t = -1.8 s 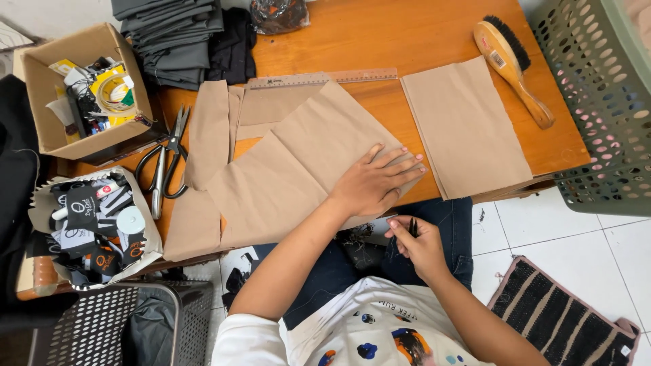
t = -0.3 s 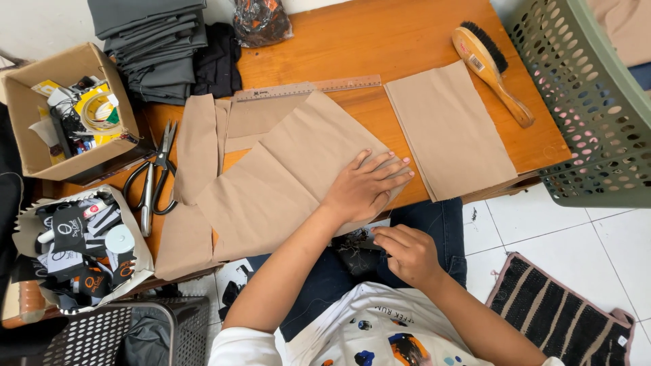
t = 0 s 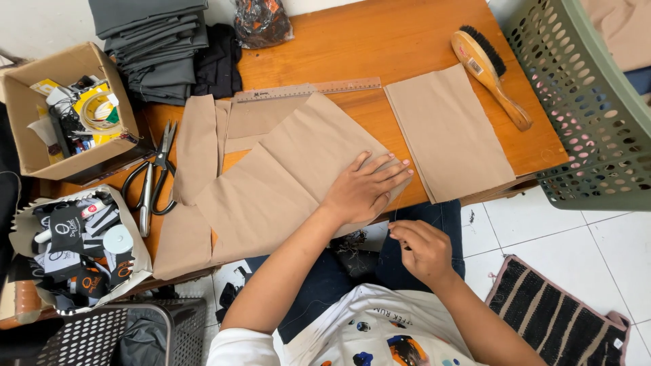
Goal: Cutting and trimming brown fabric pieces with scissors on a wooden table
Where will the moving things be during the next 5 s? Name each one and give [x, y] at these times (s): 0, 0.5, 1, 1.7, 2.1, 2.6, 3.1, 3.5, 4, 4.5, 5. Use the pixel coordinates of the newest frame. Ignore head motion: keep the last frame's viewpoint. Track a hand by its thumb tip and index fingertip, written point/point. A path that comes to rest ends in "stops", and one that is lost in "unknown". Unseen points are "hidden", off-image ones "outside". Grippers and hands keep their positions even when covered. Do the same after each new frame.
large brown fabric sheet: [300, 176] [301, 177] [303, 179] [307, 176] [307, 175] [316, 172] [319, 172] [318, 176] [314, 179] [316, 176] [313, 184]
small black thread snips: [405, 244] hidden hidden hidden hidden hidden hidden [437, 180] [429, 181] [441, 184] [400, 232]
left hand: [383, 194]/[411, 173] [390, 194]/[409, 172] [387, 199]/[409, 175] [394, 183]/[410, 162] [409, 184]/[409, 181] [414, 171]/[411, 170] [418, 161]/[417, 163] [413, 166]/[424, 148] [399, 176]/[404, 160] [393, 176]/[403, 152] [362, 208]/[375, 187]
right hand: [399, 228]/[388, 233] [387, 249]/[377, 257] [410, 204]/[397, 210] [406, 209]/[396, 216] [411, 208]/[393, 211] [405, 203]/[396, 216] [406, 221]/[394, 224] [411, 171]/[414, 166] [407, 168]/[403, 168] [423, 171]/[420, 170] [384, 227]/[379, 223]

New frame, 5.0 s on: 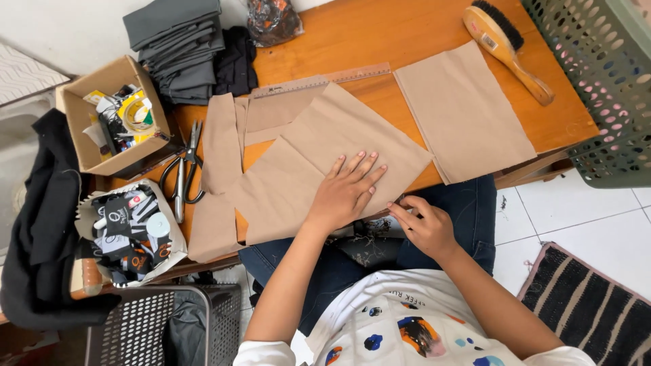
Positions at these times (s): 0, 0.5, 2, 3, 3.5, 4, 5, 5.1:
left hand: [373, 189]/[386, 168] [374, 186]/[379, 152] [367, 182]/[378, 153] [398, 153]/[419, 141] [396, 153]/[421, 136] [396, 153]/[420, 130] [390, 171]/[418, 147] [389, 170]/[417, 147]
right hand: [396, 207]/[390, 202] [389, 200]/[390, 190] [397, 185]/[384, 183] [404, 192]/[391, 190] [400, 188]/[391, 189] [399, 184]/[410, 168] [420, 181]/[409, 190] [419, 179]/[410, 189]

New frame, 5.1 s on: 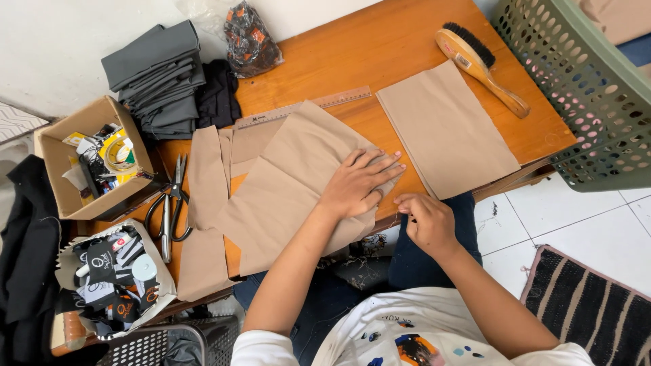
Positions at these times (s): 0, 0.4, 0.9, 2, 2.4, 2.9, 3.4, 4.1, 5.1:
right hand: [407, 200]/[399, 211] [379, 251]/[381, 261] [400, 208]/[396, 199] [385, 215]/[374, 212] [387, 212]/[368, 209] [394, 210]/[381, 213] [400, 210]/[389, 217] [397, 215]/[391, 225] [407, 220]/[402, 236]

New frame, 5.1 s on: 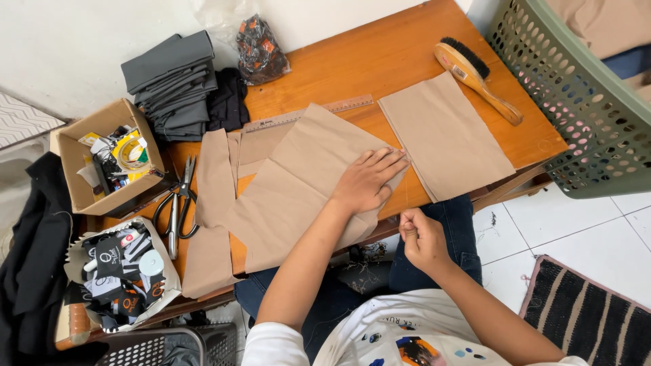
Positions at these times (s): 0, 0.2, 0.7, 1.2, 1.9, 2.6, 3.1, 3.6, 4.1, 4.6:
left hand: [384, 190]/[405, 163] [386, 188]/[409, 162] [392, 187]/[402, 164] [392, 187]/[402, 166] [392, 186]/[403, 165] [392, 187]/[403, 166] [393, 184]/[403, 165] [393, 179]/[405, 162] stops
right hand: [407, 218]/[403, 233] [385, 240]/[384, 251] [388, 242]/[382, 234] [383, 220]/[377, 216] [386, 215]/[384, 217] [380, 218]/[380, 216] [391, 217]/[385, 225] [397, 213]/[391, 229] [414, 220]/[406, 236] [402, 207]/[394, 222]

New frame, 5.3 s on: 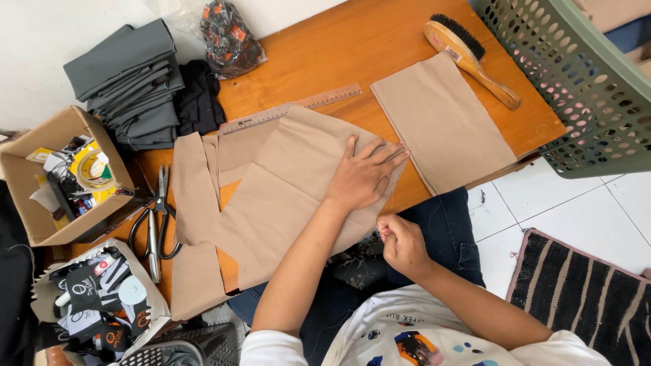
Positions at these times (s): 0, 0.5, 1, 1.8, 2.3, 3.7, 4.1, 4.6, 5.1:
large brown fabric sheet: [305, 193] [305, 197] [308, 188] [300, 188] [303, 188] [277, 131] [300, 198] [322, 204] [322, 197]
small black thread snips: hidden hidden hidden hidden hidden [378, 65] [418, 240] hidden hidden
left hand: [384, 175]/[407, 154] [399, 166]/[404, 151] [399, 146]/[399, 142] [376, 115]/[379, 112] [394, 126]/[395, 124] [213, 50]/[216, 65] [338, 281]/[340, 283] [362, 293]/[356, 288] [363, 279]/[354, 283]
right hand: [383, 223]/[384, 238] [418, 199]/[412, 206] [403, 189]/[411, 182] [396, 220]/[395, 224] [497, 227]/[502, 233] [338, 43]/[344, 48] [395, 232]/[391, 230] [443, 243]/[439, 241] [531, 294]/[521, 282]

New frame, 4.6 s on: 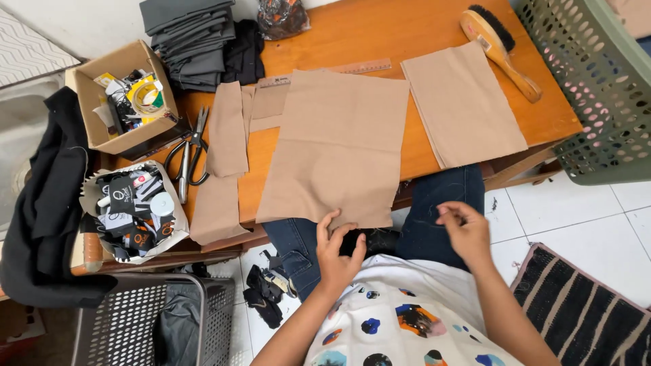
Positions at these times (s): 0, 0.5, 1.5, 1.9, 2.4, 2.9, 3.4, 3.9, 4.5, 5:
large brown fabric sheet: [338, 147] [339, 151] [346, 156] [347, 159] [349, 162] [353, 159] [359, 155] [347, 143] [337, 133] [343, 138]
small black thread snips: hidden hidden [427, 229] [426, 219] [431, 216] [436, 247] [442, 246] hidden hidden [441, 225]
left hand: [360, 233]/[356, 227] [363, 230]/[354, 234] [401, 233]/[395, 231] [402, 243]/[396, 241] [401, 249]/[395, 241] [406, 226]/[399, 219] [389, 214]/[392, 209] [331, 124]/[322, 104] [312, 125]/[303, 103] [366, 240]/[361, 236]
right hand: [442, 210]/[439, 207] [521, 285]/[514, 276] [403, 222]/[405, 220] [408, 205]/[408, 207] [410, 207]/[409, 209] [425, 226]/[417, 229] [424, 234]/[426, 232] [425, 205]/[424, 208] [417, 187]/[418, 191] [414, 224]/[423, 226]

